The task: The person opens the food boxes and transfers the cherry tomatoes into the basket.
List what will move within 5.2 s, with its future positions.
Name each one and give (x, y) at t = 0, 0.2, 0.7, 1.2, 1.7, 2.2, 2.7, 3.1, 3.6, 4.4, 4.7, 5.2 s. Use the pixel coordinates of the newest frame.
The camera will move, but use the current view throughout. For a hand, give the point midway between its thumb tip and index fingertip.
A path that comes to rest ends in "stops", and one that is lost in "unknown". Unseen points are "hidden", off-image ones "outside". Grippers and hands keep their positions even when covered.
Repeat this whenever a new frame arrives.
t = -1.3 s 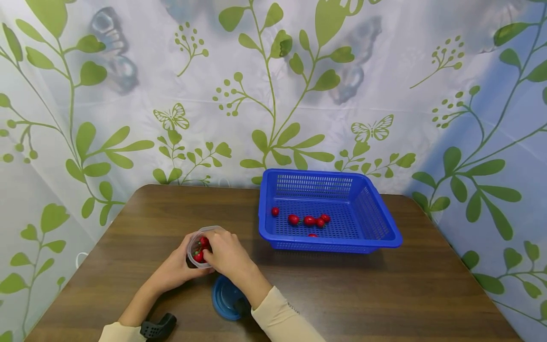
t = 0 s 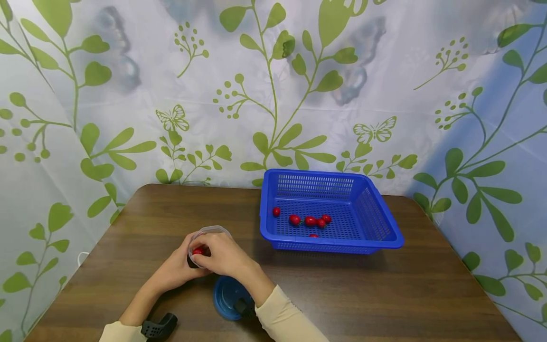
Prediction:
red cherry tomato: (198, 252) (199, 249) (212, 236) (226, 228) (248, 212) (272, 200) (299, 196) (313, 199) (282, 228) stops
right hand: (194, 254) (195, 251) (208, 236) (223, 229) (247, 213) (271, 200) (299, 196) (315, 198) (319, 198) (296, 197) (279, 199) (250, 211)

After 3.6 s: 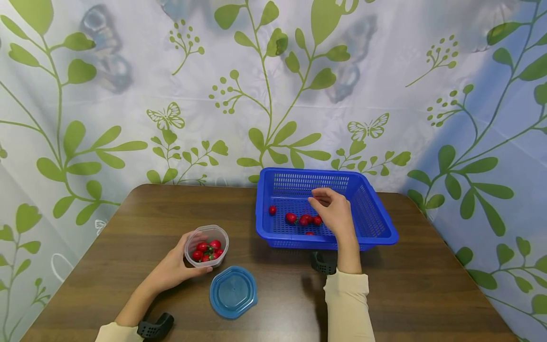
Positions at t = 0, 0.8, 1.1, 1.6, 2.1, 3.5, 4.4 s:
right hand: (315, 196) (292, 195) (275, 198) (246, 210) (221, 228) (207, 245) (207, 238)

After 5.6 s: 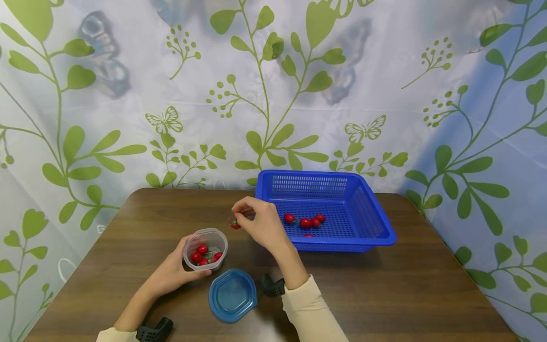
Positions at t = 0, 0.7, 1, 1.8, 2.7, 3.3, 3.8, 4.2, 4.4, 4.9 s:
red cherry tomato with green stem: (235, 224) (267, 208) (287, 205) (308, 205) hidden hidden hidden hidden hidden hidden
right hand: (237, 215) (273, 200) (292, 196) (315, 195) (309, 195) (284, 197) (263, 201) (244, 211) (236, 216) (218, 228)

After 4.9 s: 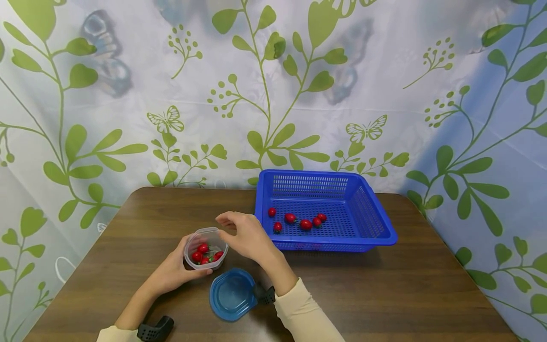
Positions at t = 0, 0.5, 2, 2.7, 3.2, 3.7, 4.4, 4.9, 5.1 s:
red cherry tomato: (203, 249) hidden hidden (197, 253) (195, 253) (199, 243) (222, 221) (241, 209) (250, 206)
right hand: (219, 228) (204, 242) (201, 253) (200, 258) (197, 258) (197, 247) (222, 224) (242, 212) (252, 209)

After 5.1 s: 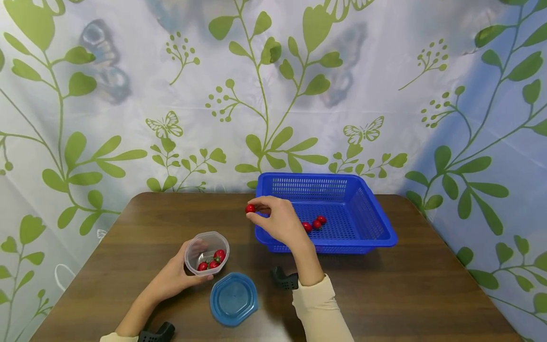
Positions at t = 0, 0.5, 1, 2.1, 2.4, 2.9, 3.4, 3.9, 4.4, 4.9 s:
red cherry tomato: (250, 209) (272, 202) (298, 202) (287, 234) stops
right hand: (251, 212) (275, 205) (301, 204) (307, 207) (296, 205) (272, 211) (242, 225) (223, 241) (212, 258) (212, 260)

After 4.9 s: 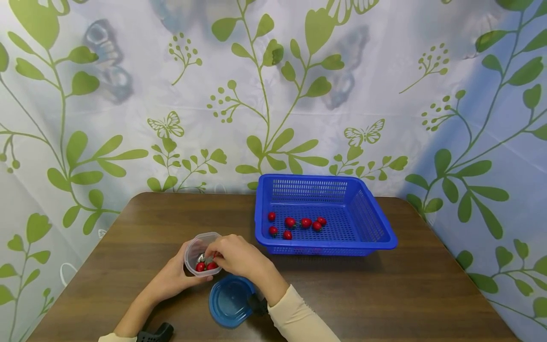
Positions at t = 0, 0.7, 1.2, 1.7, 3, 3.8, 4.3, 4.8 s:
small cherry tomato with green stem: hidden hidden (221, 248) (238, 232) (296, 209) (299, 236) (299, 236) hidden
right hand: (212, 260) (213, 257) (220, 245) (238, 228) (301, 205) (308, 206) (290, 208) (265, 214)

